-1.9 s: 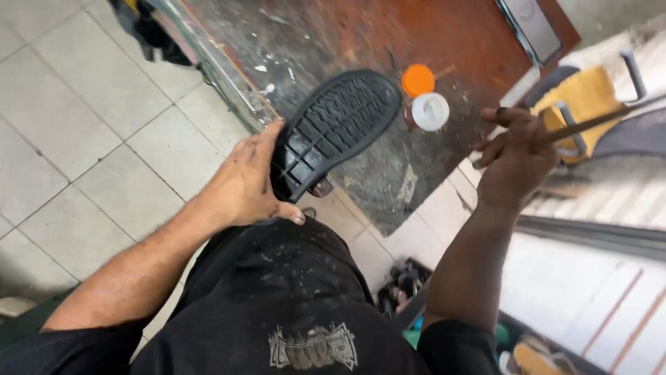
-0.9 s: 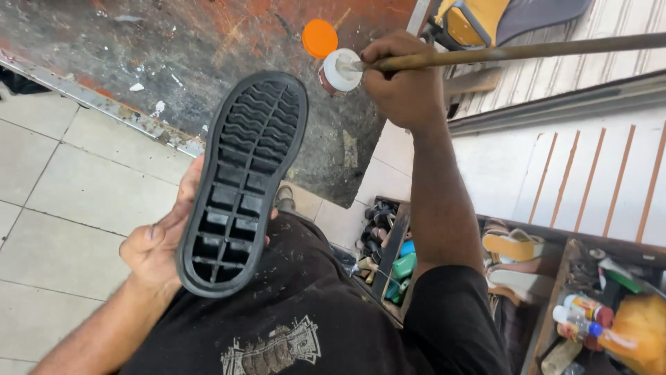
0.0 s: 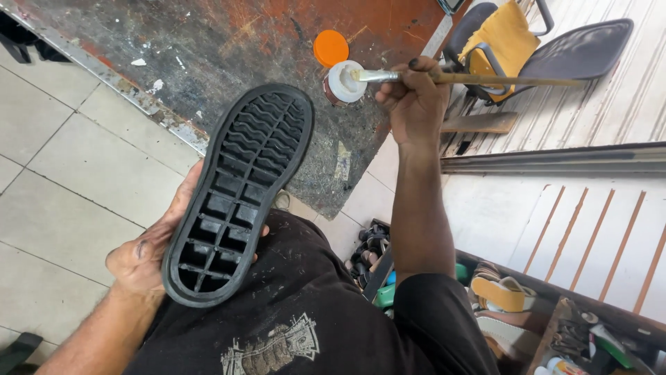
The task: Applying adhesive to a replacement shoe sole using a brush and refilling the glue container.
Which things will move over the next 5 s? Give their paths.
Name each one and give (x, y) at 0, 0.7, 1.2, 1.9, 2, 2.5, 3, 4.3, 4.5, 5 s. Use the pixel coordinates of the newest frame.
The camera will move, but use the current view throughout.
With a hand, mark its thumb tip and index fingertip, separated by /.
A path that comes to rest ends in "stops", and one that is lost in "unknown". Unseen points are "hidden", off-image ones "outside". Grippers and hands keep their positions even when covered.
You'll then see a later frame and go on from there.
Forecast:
black rubber shoe sole: (240, 192) (223, 191) (219, 188) (219, 188) (218, 186) (221, 186) (221, 186) (231, 184) (228, 188) (218, 188)
long wooden-handled brush: (468, 79) (397, 125) (395, 133) (393, 145) (406, 135) (404, 145) (356, 163) (418, 39) (495, 44) (397, 121)
left hand: (147, 255)/(206, 161) (136, 237)/(198, 160) (135, 233)/(198, 155) (135, 230)/(199, 155) (134, 228)/(198, 155) (128, 226)/(200, 154) (128, 222)/(201, 153) (127, 240)/(199, 169) (125, 242)/(195, 170) (136, 231)/(188, 166)
right hand: (406, 70)/(410, 69) (289, 126)/(296, 119) (279, 103)/(285, 106) (266, 113)/(275, 125) (284, 93)/(292, 103) (300, 78)/(307, 89) (244, 149)/(257, 161) (378, 54)/(387, 47) (407, 47)/(414, 53) (322, 139)/(329, 130)

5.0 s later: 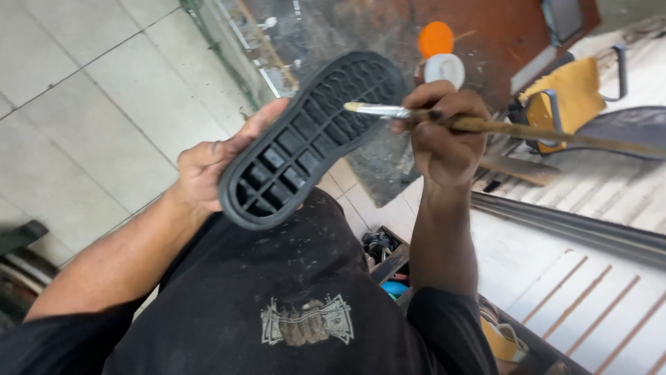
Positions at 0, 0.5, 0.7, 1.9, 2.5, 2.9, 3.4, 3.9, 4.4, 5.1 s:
black rubber shoe sole: (309, 139) (306, 139) (303, 137) (322, 133) (315, 136) (308, 133) stops
long wooden-handled brush: (510, 129) (479, 153) (485, 140) (571, 54) (605, 87) (518, 110) (478, 133) (479, 159) (438, 160) (443, 138)
left hand: (226, 153)/(286, 108) (220, 147)/(285, 105) (219, 147)/(286, 103) (227, 143)/(297, 99) (221, 147)/(288, 101) (227, 138)/(294, 105) (217, 134)/(285, 104) (214, 136)/(273, 115) (218, 134)/(288, 102) (219, 135)/(288, 102)
right hand: (418, 125)/(434, 117) (362, 105)/(366, 116) (374, 84)/(374, 94) (467, 68)/(477, 66) (530, 62)/(528, 72) (453, 114)/(469, 97) (366, 103)/(378, 107) (371, 87)/(381, 90) (344, 112)/(353, 119) (349, 109)/(355, 115)

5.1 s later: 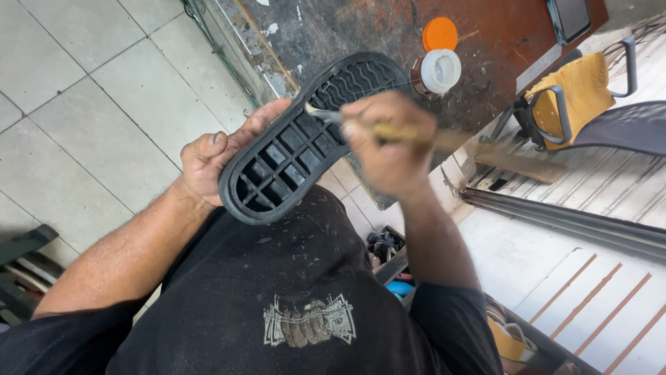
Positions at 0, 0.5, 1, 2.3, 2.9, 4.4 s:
black rubber shoe sole: (310, 136) (310, 137) (313, 136) (324, 141) (314, 140) (310, 133)
long wooden-handled brush: (442, 140) (493, 146) (415, 130) (519, 29) (534, 83) (465, 156)
left hand: (222, 142)/(289, 108) (225, 145)/(290, 109) (222, 143)/(288, 111) (234, 150)/(298, 108) (209, 150)/(279, 127) (205, 140)/(284, 108)
right hand: (349, 113)/(355, 119) (358, 106)/(370, 121) (376, 103)/(363, 111) (475, 33)/(494, 29) (507, 62)/(496, 80) (343, 124)/(359, 139)

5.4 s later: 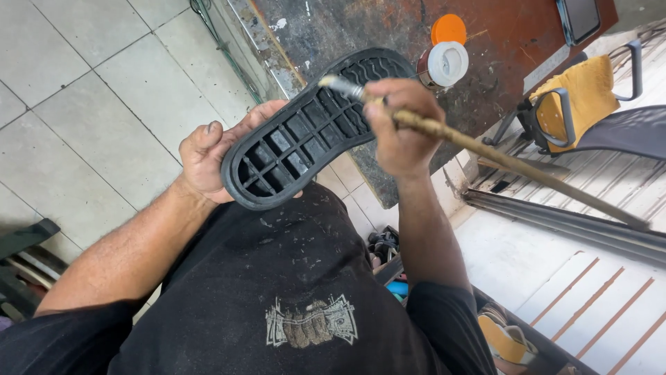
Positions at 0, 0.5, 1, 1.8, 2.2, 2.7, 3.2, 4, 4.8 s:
black rubber shoe sole: (317, 128) (319, 127) (331, 158) (314, 121) (314, 125) (312, 125) (312, 124) (331, 32) (319, 34)
long wooden-handled brush: (484, 149) (466, 197) (458, 142) (633, 111) (529, 23) (536, 22) (611, 96) (569, 25) (594, 36)
left hand: (218, 130)/(290, 109) (217, 137)/(290, 106) (289, 220)/(318, 143) (231, 135)/(291, 105) (236, 139)/(289, 109) (237, 141)/(290, 108) (223, 155)/(275, 107) (307, 69)/(279, 19) (453, 96)/(465, 40)
right hand: (382, 94)/(390, 103) (328, 171)/(345, 177) (340, 51)/(330, 63) (497, 69)/(506, 67) (467, 47)/(478, 45) (481, 32)/(500, 31) (542, 59)/(542, 68) (494, 50)/(500, 49) (498, 60)/(506, 59)

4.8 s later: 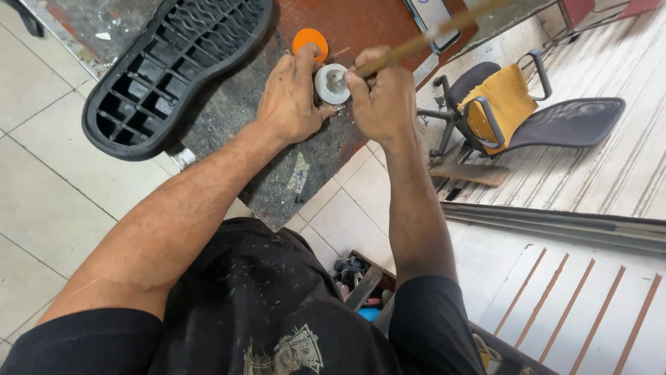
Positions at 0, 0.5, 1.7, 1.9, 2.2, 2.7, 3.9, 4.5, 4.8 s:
black rubber shoe sole: (179, 69) (179, 69) (186, 70) (183, 73) (181, 71) (193, 68) stops
long wooden-handled brush: (421, 42) (431, 76) outside outside (222, 19) (203, 39) (232, 24) (248, 19) (230, 8)
left hand: (330, 113)/(318, 58) (327, 115)/(309, 50) (171, 159)/(89, 101) (160, 156)/(84, 100) (159, 156)/(81, 99) (172, 158)/(90, 97) (171, 161)/(89, 97) (162, 155)/(86, 96) (162, 155)/(87, 93)
right hand: (349, 73)/(355, 71) (397, 65)/(397, 72) (176, 31)/(179, 24) (141, 64)/(138, 63) (117, 63)/(125, 86) (116, 116)/(118, 118) (138, 92)/(143, 102) (151, 65)/(163, 73) (165, 70)/(169, 70)

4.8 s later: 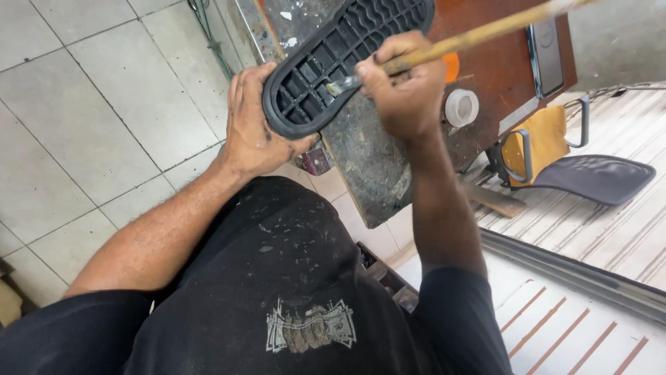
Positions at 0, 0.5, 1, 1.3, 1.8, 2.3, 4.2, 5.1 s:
long wooden-handled brush: (458, 42) (519, 38) (518, 25) (511, 44) (422, 97) (530, 56) (582, 172) (542, 92)
right hand: (361, 71)/(374, 76) (386, 53)/(397, 60) (385, 23)/(395, 27) (374, 33)/(380, 43) (341, 76)/(361, 103) (392, 22)/(396, 34) (505, 124)/(508, 130) (502, 102)/(512, 104)

